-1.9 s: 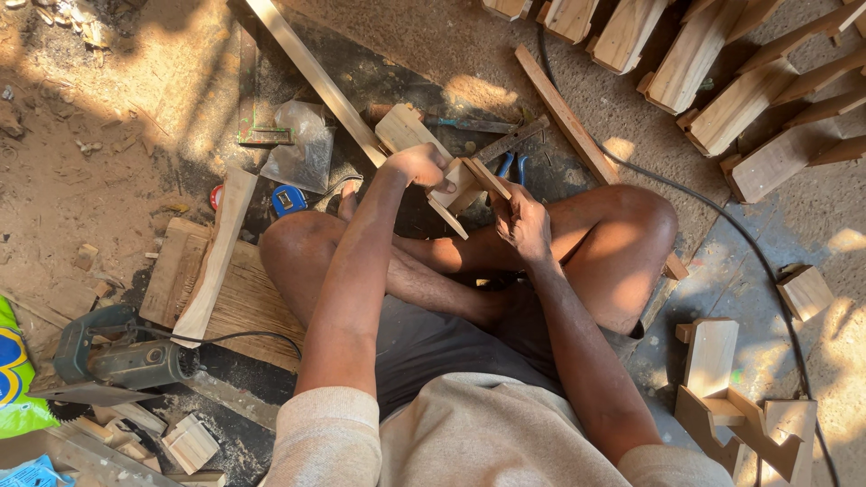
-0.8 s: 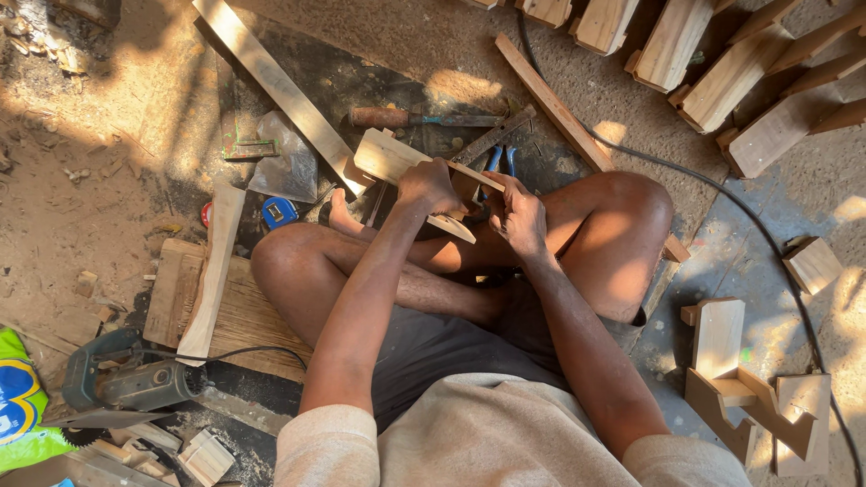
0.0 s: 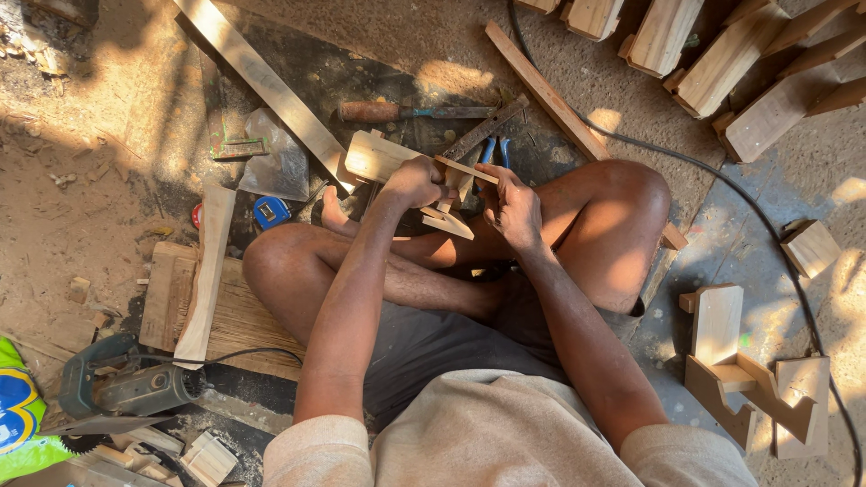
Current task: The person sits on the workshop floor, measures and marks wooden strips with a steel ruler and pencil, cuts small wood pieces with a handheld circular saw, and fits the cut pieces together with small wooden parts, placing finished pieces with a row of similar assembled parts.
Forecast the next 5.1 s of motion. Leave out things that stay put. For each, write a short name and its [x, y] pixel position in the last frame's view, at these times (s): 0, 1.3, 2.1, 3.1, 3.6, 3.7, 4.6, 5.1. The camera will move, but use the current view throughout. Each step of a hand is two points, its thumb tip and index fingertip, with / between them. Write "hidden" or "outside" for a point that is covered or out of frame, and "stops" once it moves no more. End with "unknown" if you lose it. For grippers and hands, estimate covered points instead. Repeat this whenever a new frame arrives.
wooden stand with notched sides and a pale inner block: [426, 176] [423, 172] [424, 175] [430, 185] [504, 216] [528, 244] [515, 283] [514, 282]
left hand: [459, 199]/[442, 197] [466, 202]/[427, 167] [463, 210]/[441, 180] [471, 205]/[440, 188] [420, 230]/[434, 180] [445, 261]/[455, 212] [461, 305]/[455, 256] [462, 305]/[456, 256]
right hand: [490, 204]/[482, 166] [483, 194]/[481, 161] [484, 184]/[482, 163] [492, 188]/[483, 161] [564, 189]/[558, 174] [572, 220]/[578, 197] [529, 283]/[531, 267] [529, 284]/[527, 271]

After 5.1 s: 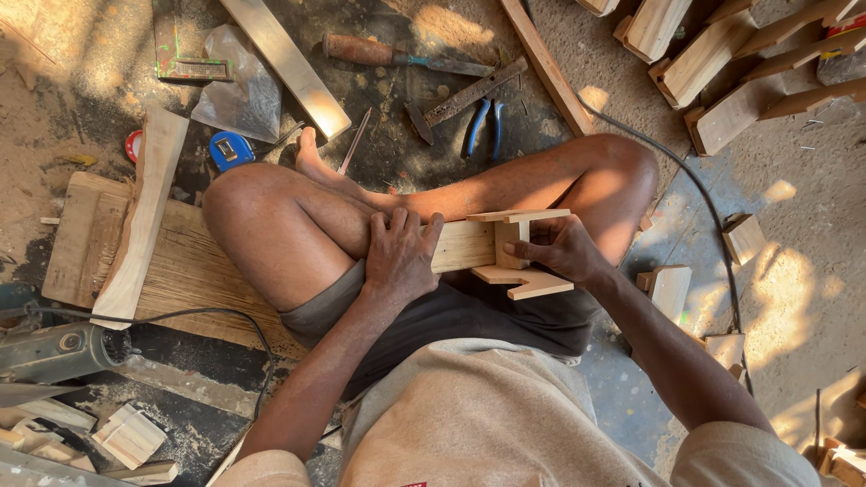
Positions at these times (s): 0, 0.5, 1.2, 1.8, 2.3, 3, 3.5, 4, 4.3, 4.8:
wooden stand with notched sides and a pale inner block: [492, 248] [491, 248] [494, 246] [496, 249] [493, 264] [491, 275] [475, 283] [472, 288] [470, 302] [492, 302]
left hand: [434, 270]/[434, 217] [434, 270]/[435, 218] [435, 269]/[435, 217] [425, 264]/[436, 218] [417, 273]/[432, 225] [444, 299]/[435, 231] [515, 317]/[475, 238] [506, 336]/[487, 247] [465, 355]/[459, 257] [471, 338]/[479, 252]
right hand: [509, 248]/[506, 237] [504, 251]/[508, 239] [514, 246]/[511, 236] [507, 258]/[521, 229] [509, 267]/[502, 224] [502, 271]/[499, 245] [489, 275]/[487, 238] [491, 287]/[479, 241] [524, 380]/[523, 235] [494, 356]/[529, 256]

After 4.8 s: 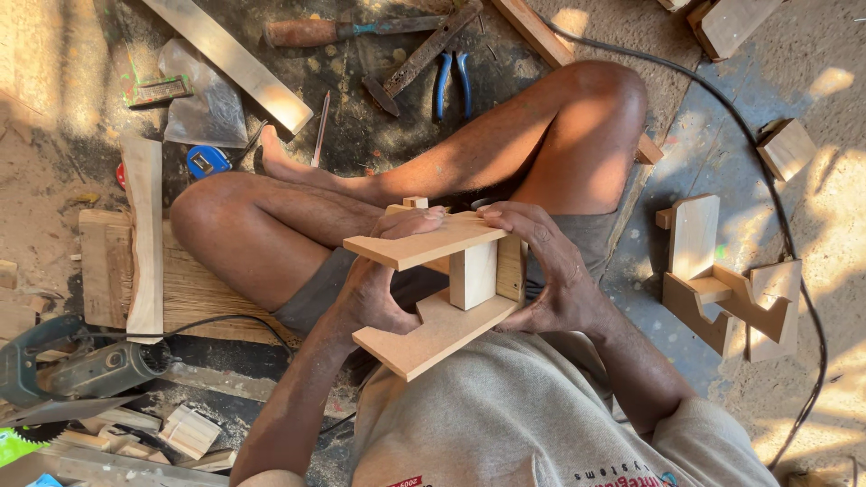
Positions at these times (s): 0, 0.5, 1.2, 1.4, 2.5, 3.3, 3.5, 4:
wooden stand with notched sides and a pale inner block: [447, 273] [467, 262] [862, 168] [854, 168] [819, 172] stops
left hand: [452, 310]/[435, 221] [473, 318]/[487, 208] [456, 228]/[444, 156] [447, 218]/[438, 153] [425, 197]/[416, 175] [422, 168]/[436, 168] [416, 177]/[430, 181] [398, 160]/[392, 163]
right hand: [477, 326]/[491, 216] [483, 285]/[498, 189] [819, 197]/[812, 187] [852, 181]/[829, 196] [732, 127]/[717, 134] [448, 215]/[434, 166] [449, 216]/[429, 176] [425, 214]/[406, 172]

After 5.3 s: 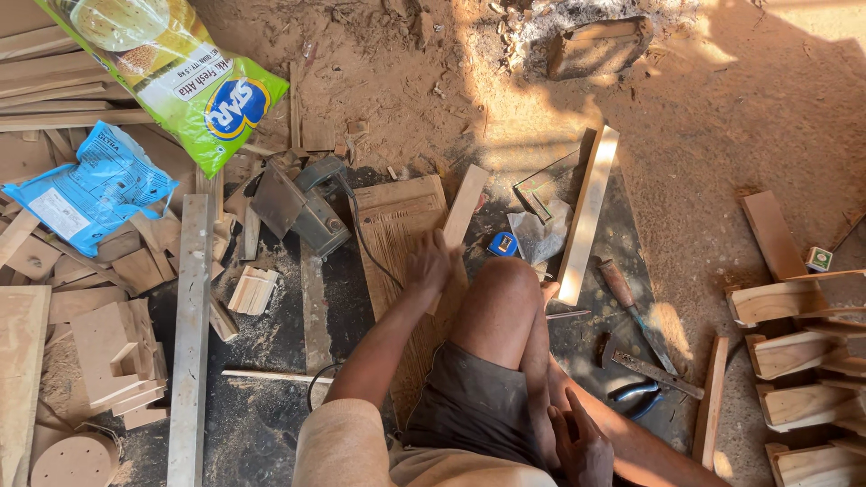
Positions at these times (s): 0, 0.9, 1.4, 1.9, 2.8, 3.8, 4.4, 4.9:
wavy-edged wooden offcut strip: [453, 233] [328, 60] [333, 77] stops
long straight pale wooden plank: [587, 214] [587, 214] [586, 211] [580, 213] [576, 294] [469, 332] [471, 333] [437, 318]
left hand: [463, 244]/[439, 228] [445, 139]/[428, 138] [593, 296]/[574, 263] [584, 301]/[558, 241] [617, 402]/[631, 384] [581, 438]/[584, 422] [541, 408]/[572, 379] [531, 401]/[561, 387]
right hand: [551, 411]/[568, 389] [543, 423]/[560, 402] [577, 448]/[583, 448] [575, 461]/[584, 457] [639, 436]/[663, 405] [628, 462]/[627, 428] [630, 460]/[626, 428] [612, 437]/[585, 431]

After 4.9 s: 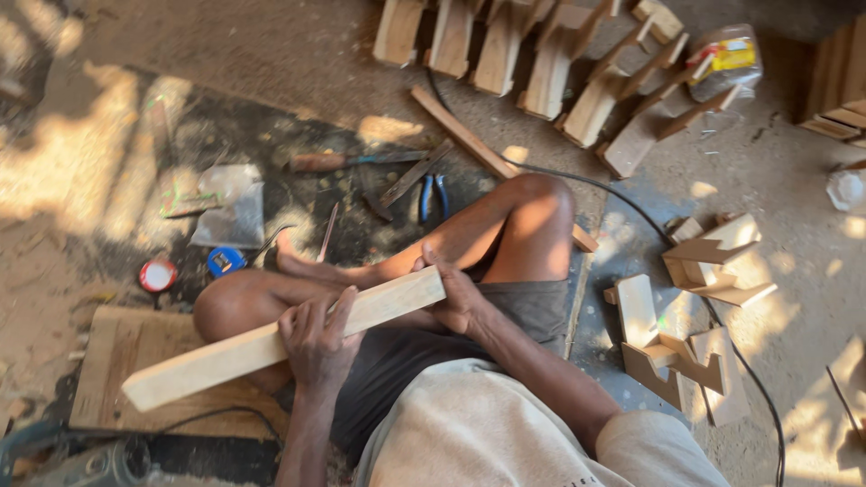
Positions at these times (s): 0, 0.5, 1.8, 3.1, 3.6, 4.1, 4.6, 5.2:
long straight pale wooden plank: [284, 338] [344, 310] [344, 304] [306, 382] stops
blue tape measure: [226, 261] [226, 261] [226, 261] [226, 261] [227, 265] [192, 285] [160, 282] [208, 274]
wooden stand with notched sides and a brownish base: [652, 129] [652, 129] [652, 129] [652, 129] [652, 129] [654, 122] [662, 122] [648, 160]
left hand: [360, 314]/[350, 286] [353, 322]/[330, 289] [373, 309]/[337, 281] [199, 256]/[177, 256] [275, 249]/[245, 256] [230, 257]/[207, 277] [157, 254]/[168, 277] [193, 273]/[204, 270]
right hand: [431, 244]/[418, 266] [527, 215]/[520, 199] [594, 148]/[646, 148] [445, 215]/[448, 202] [667, 107]/[656, 115] [686, 56]/[680, 76] [698, 103]/[695, 109] [755, 144]/[743, 141]

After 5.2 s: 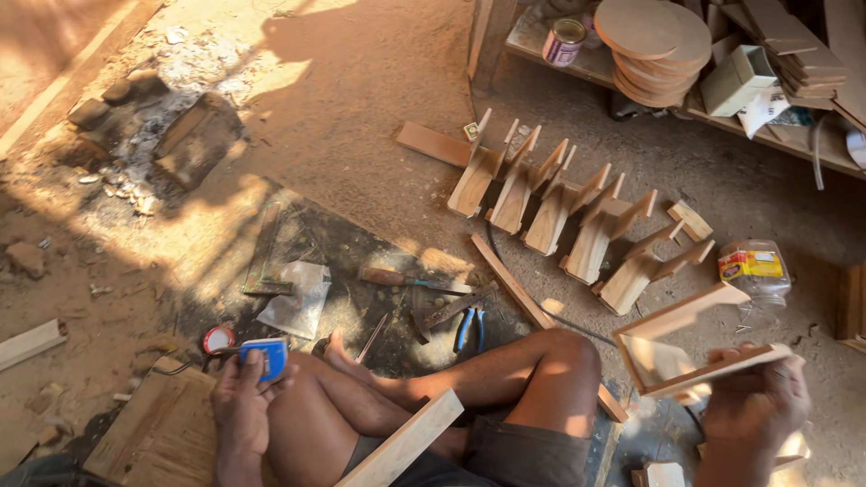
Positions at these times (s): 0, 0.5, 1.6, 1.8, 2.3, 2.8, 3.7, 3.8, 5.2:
blue tape measure: [264, 360] [318, 374] [407, 332] [412, 321] [417, 319] [416, 317] [344, 371] [348, 371] [358, 371]
wooden stand with notched sides and a brownish base: [683, 349] [447, 315] [435, 332] [433, 329] [442, 328] [439, 328] [448, 336] stops
left hand: [252, 355]/[260, 355] [313, 376]/[290, 352] [413, 337]/[343, 300] [420, 327]/[351, 288] [444, 336]/[386, 280] [423, 328]/[418, 296] [369, 367]/[360, 370] [374, 367]/[364, 371] [380, 365]/[373, 371]
right hand: [786, 361]/[774, 355] [487, 270]/[484, 264] [432, 304]/[427, 282] [436, 303]/[420, 291] [437, 311]/[436, 304] [436, 306]/[441, 307] [472, 297]/[467, 261] stops

